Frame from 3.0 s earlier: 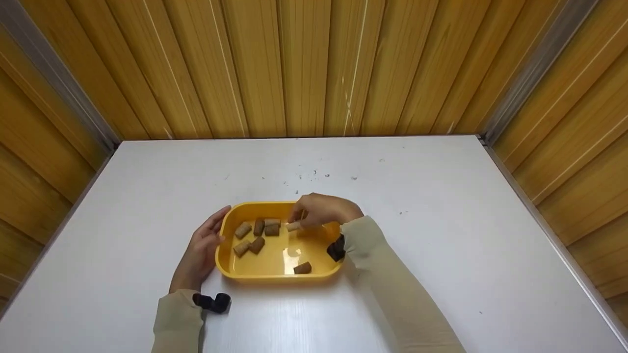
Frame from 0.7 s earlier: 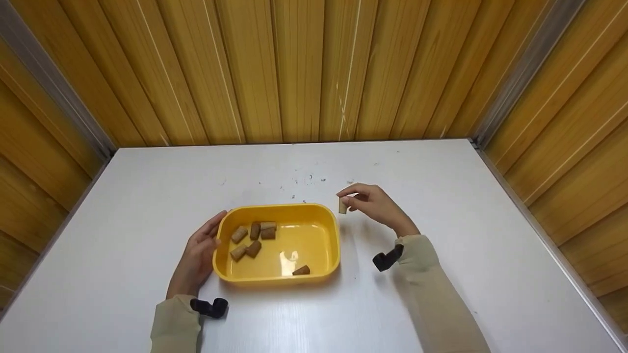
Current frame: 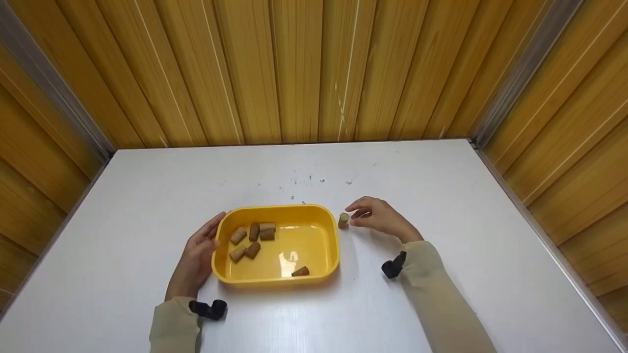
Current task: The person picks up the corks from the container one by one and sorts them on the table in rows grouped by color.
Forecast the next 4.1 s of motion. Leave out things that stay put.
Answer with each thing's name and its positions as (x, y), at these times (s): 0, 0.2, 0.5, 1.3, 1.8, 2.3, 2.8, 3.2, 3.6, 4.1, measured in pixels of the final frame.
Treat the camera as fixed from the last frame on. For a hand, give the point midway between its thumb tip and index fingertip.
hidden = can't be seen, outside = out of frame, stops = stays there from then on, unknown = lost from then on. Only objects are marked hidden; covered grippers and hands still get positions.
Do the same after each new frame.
light tan cork: (343, 221) (338, 219) (338, 221) (341, 219) (343, 218) (357, 215) stops
right hand: (353, 220) (349, 223) (342, 223) (336, 223) (346, 219) (361, 217) (362, 216) (363, 215) (362, 210) (348, 201)

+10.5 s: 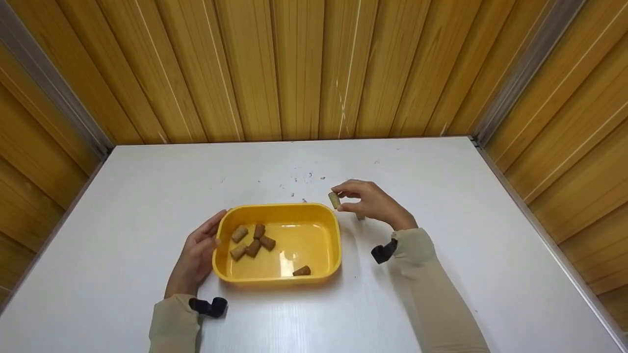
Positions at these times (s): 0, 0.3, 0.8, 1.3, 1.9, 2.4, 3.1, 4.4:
light tan cork: (335, 200) (348, 201) (364, 205) (369, 209) stops
right hand: (341, 203) (355, 204) (370, 208) (375, 211) (378, 212) (379, 212) (378, 212) (348, 199)

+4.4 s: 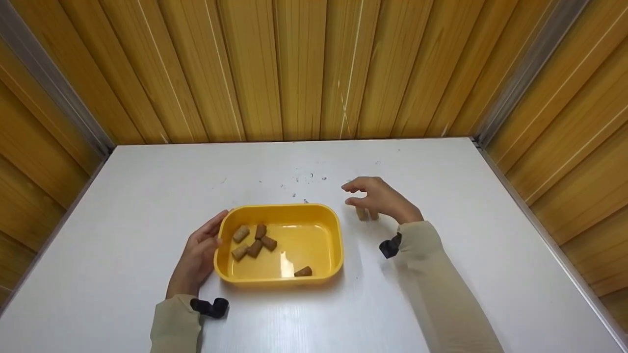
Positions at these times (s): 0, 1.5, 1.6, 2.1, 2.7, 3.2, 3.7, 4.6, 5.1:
light tan cork: (240, 233) (240, 233) (240, 233) (240, 233) (240, 233) (240, 234) (246, 236) (249, 237) (262, 224)
right hand: (350, 199) (263, 225) (261, 226) (258, 225) (246, 236) (246, 240) (249, 243) (250, 242) (263, 228)

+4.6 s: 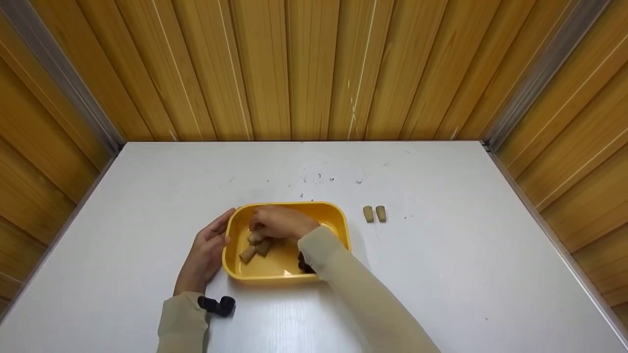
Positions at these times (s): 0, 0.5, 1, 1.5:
light tan cork: (256, 236) (269, 224) (294, 211) (323, 207)
right hand: (257, 241) (270, 228) (299, 216) (327, 210)

